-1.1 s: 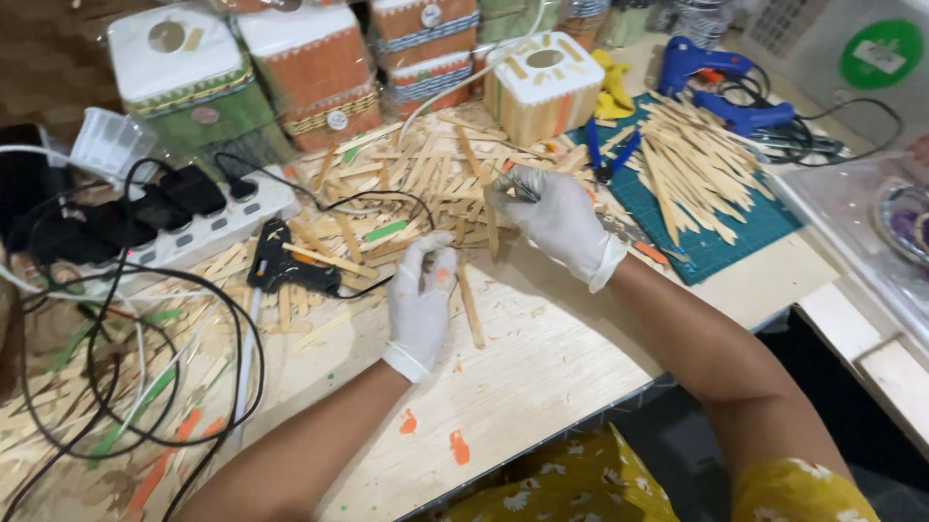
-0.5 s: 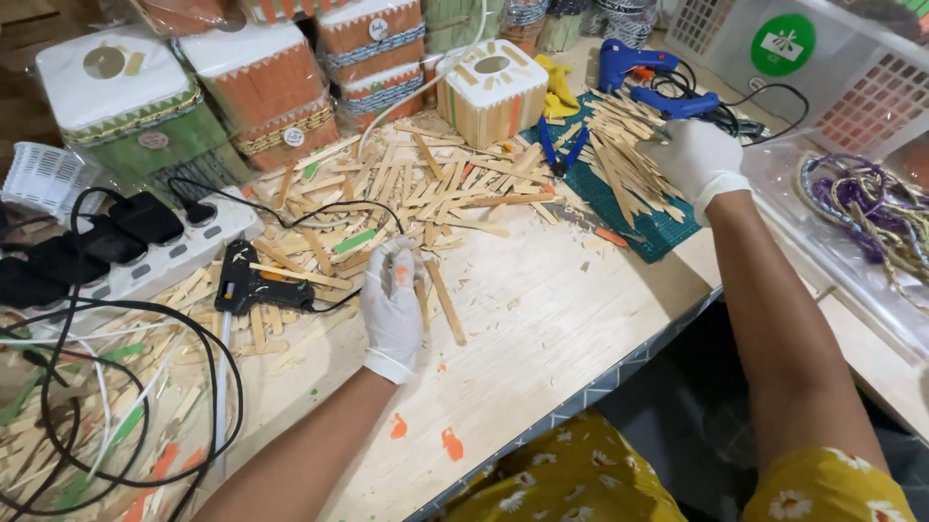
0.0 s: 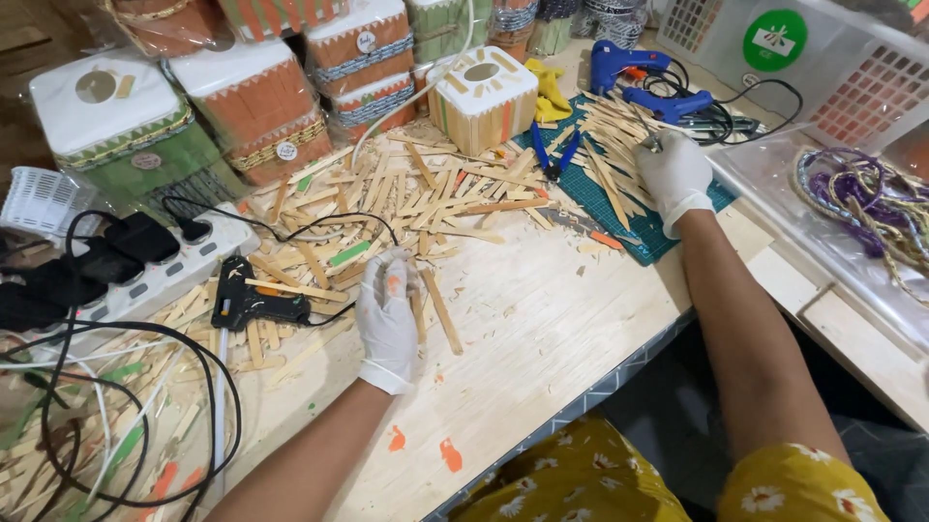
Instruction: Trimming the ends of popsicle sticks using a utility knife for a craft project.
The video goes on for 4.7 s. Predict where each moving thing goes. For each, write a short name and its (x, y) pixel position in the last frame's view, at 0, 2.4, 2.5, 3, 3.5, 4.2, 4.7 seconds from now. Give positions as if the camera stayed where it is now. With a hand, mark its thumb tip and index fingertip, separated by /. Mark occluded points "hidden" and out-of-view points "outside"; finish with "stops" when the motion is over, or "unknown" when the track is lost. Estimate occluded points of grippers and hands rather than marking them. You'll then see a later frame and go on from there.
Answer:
utility knife: (652, 142) hidden (463, 186) (461, 221) (459, 232) (456, 243) (474, 188)
wooden popsicle stick: hidden (371, 219) (374, 223) (416, 245) (429, 262) (433, 272) (443, 268)
left hand: (397, 262)/(410, 254) (380, 235)/(372, 219) (379, 237)/(380, 222) (415, 252)/(426, 248) (427, 252)/(438, 247) (437, 264)/(441, 272) (442, 273)/(457, 279)
right hand: (635, 156)/(644, 153) (470, 169)/(476, 167) (466, 174)/(469, 190) (456, 227)/(465, 227) (450, 242)/(465, 240) (445, 247)/(468, 237) (472, 192)/(487, 191)

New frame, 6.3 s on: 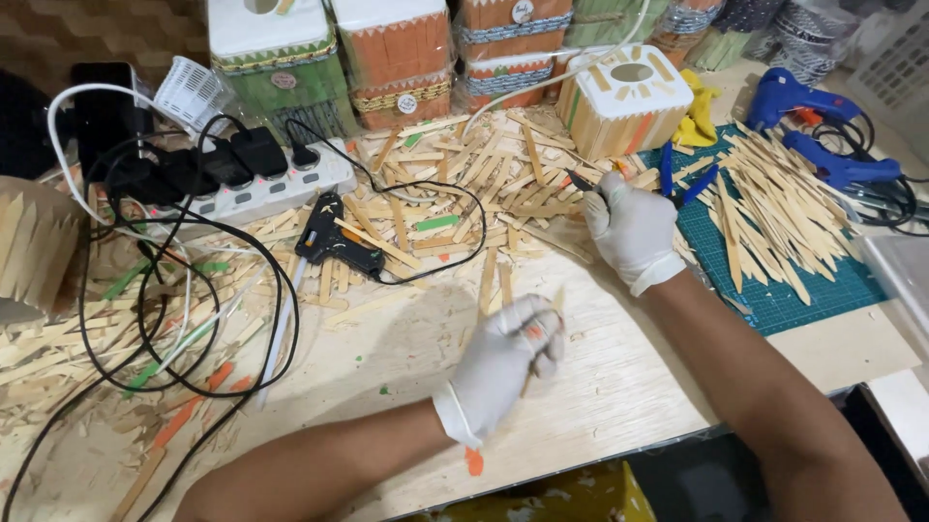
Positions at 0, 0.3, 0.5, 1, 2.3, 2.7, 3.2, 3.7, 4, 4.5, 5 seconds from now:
utility knife: (592, 191) (600, 209) (594, 238) (590, 272) (555, 261) (553, 267) (552, 266) (541, 261) (583, 206) (548, 259) (551, 262)
wooden popsicle stick: (552, 319) (531, 268) (527, 264) (521, 259) (530, 281) (531, 285) (531, 286) (519, 286) (525, 276) (513, 290) (527, 289)
left hand: (556, 317)/(559, 333) (534, 276)/(540, 280) (524, 271)/(523, 268) (498, 237)/(508, 239) (533, 289)/(532, 299) (532, 291)/(534, 301) (532, 295)/(531, 305) (524, 302)/(521, 307) (523, 288)/(535, 309) (518, 271)/(527, 274) (529, 279)/(538, 291)
right hand: (588, 198)/(603, 206) (590, 211)/(580, 233) (538, 247)/(548, 240) (545, 251)/(541, 240) (543, 267)/(561, 261) (542, 276)/(563, 270) (541, 276)/(563, 268) (523, 270)/(553, 251) (577, 210)/(593, 216) (533, 270)/(560, 257) (539, 271)/(562, 261)

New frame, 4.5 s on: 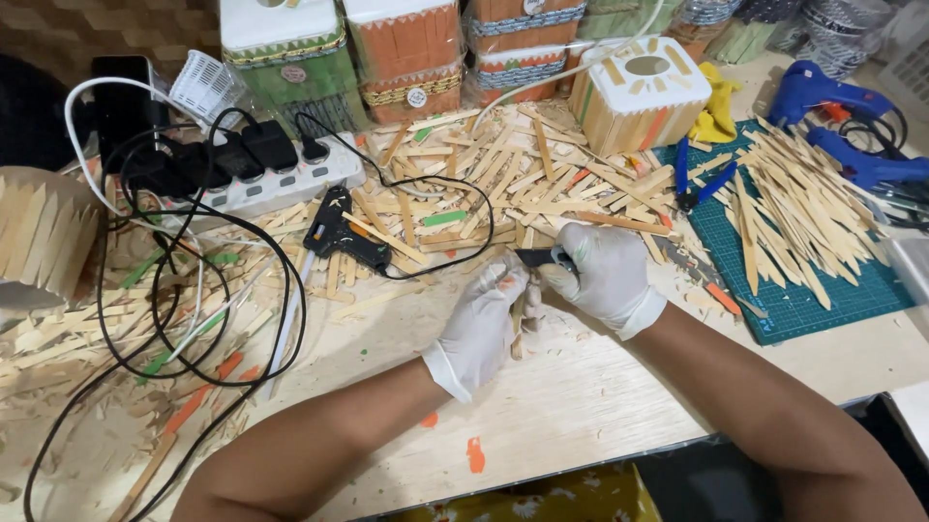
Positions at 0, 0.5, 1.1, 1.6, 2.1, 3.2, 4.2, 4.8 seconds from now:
utility knife: (556, 257) (559, 260) (554, 261) (583, 223) (564, 254) (592, 219) (596, 199) (584, 204)
wooden popsicle stick: (520, 287) (532, 287) (533, 285) (520, 268) (519, 282) (518, 261) (522, 271) (499, 250)
left hand: (525, 269)/(534, 271) (535, 276)/(544, 289) (536, 291)/(535, 305) (523, 272)/(533, 278) (531, 275)/(538, 270) (518, 271)/(531, 276) (521, 280)/(528, 292) (510, 263)/(516, 252)
right hand: (540, 268)/(568, 255) (547, 269)/(571, 259) (535, 269)/(568, 254) (579, 230)/(591, 235) (548, 264)/(573, 248) (572, 227)/(597, 226) (590, 205)/(604, 215) (577, 215)/(570, 212)

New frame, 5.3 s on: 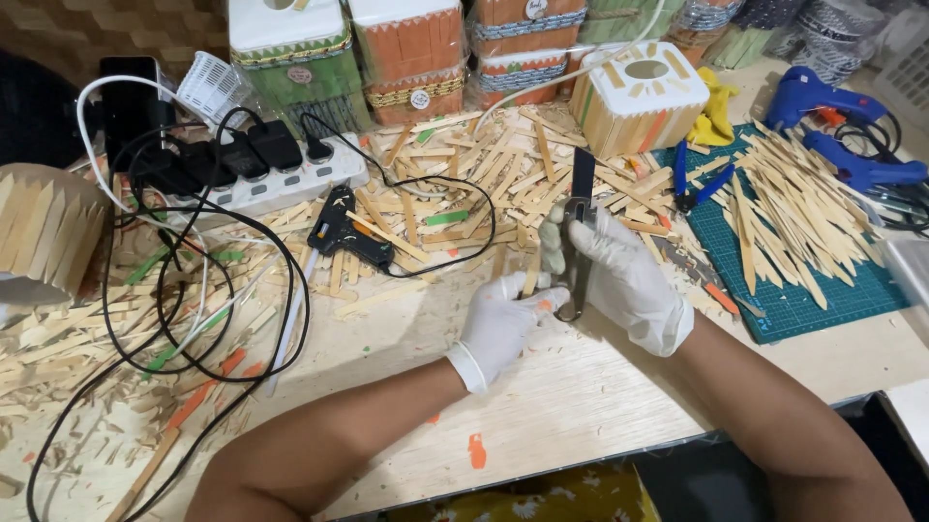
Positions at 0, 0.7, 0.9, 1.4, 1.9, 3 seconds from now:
utility knife: (578, 232) (552, 217) (535, 212) (556, 217) (571, 223) (499, 227)
wooden popsicle stick: (530, 278) (503, 263) (494, 258) (505, 266) (503, 262) (499, 245)
left hand: (572, 295)/(553, 276) (549, 272)/(534, 256) (539, 266)/(527, 251) (550, 276)/(535, 259) (547, 271)/(533, 251) (521, 243)/(519, 235)
right hand: (564, 222)/(549, 211) (561, 215)/(546, 214) (535, 231)/(530, 227) (554, 225)/(562, 223) (560, 232)/(562, 227) (578, 243)/(572, 223)

